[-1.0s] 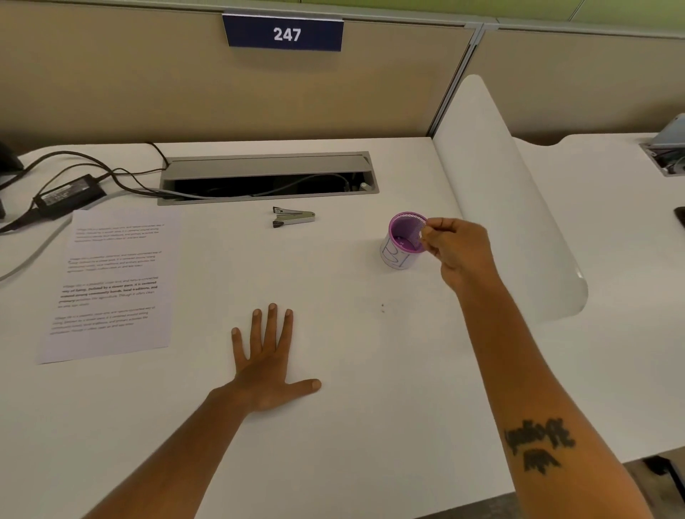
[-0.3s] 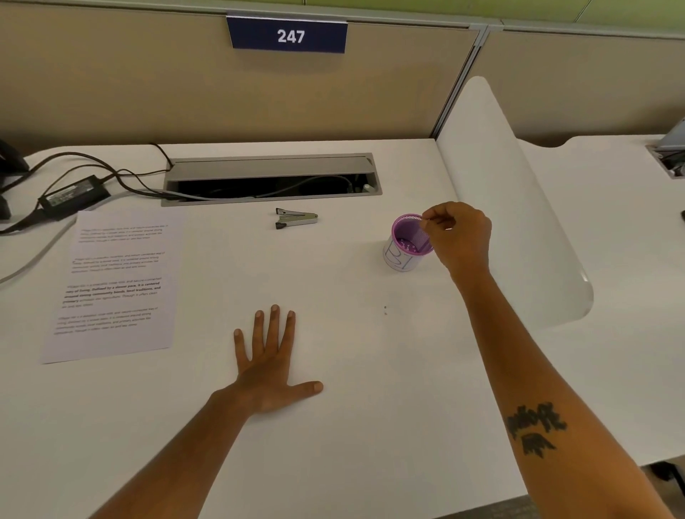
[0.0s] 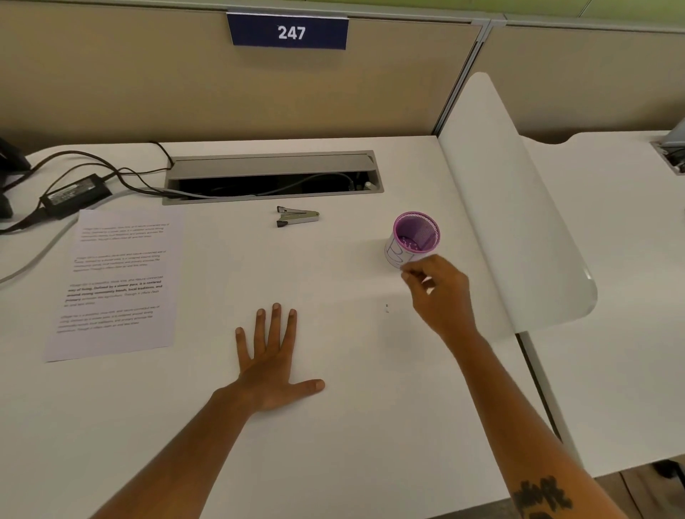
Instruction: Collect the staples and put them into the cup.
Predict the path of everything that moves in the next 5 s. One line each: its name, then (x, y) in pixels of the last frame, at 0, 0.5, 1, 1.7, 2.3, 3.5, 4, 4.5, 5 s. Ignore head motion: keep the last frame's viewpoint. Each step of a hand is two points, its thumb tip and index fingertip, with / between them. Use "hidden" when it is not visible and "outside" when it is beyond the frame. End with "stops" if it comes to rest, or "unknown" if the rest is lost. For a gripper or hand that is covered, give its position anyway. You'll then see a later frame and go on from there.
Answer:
small metal staple: (386, 305) (386, 305) (386, 305) (381, 309) (380, 307) (421, 230) hidden hidden hidden
right hand: (409, 276)/(407, 271) (392, 328)/(390, 302) (387, 312)/(389, 304) (384, 309)/(386, 306) (394, 311)/(388, 311) (430, 233)/(423, 230) (404, 293)/(403, 291) (395, 311)/(392, 312) (402, 325)/(392, 318)

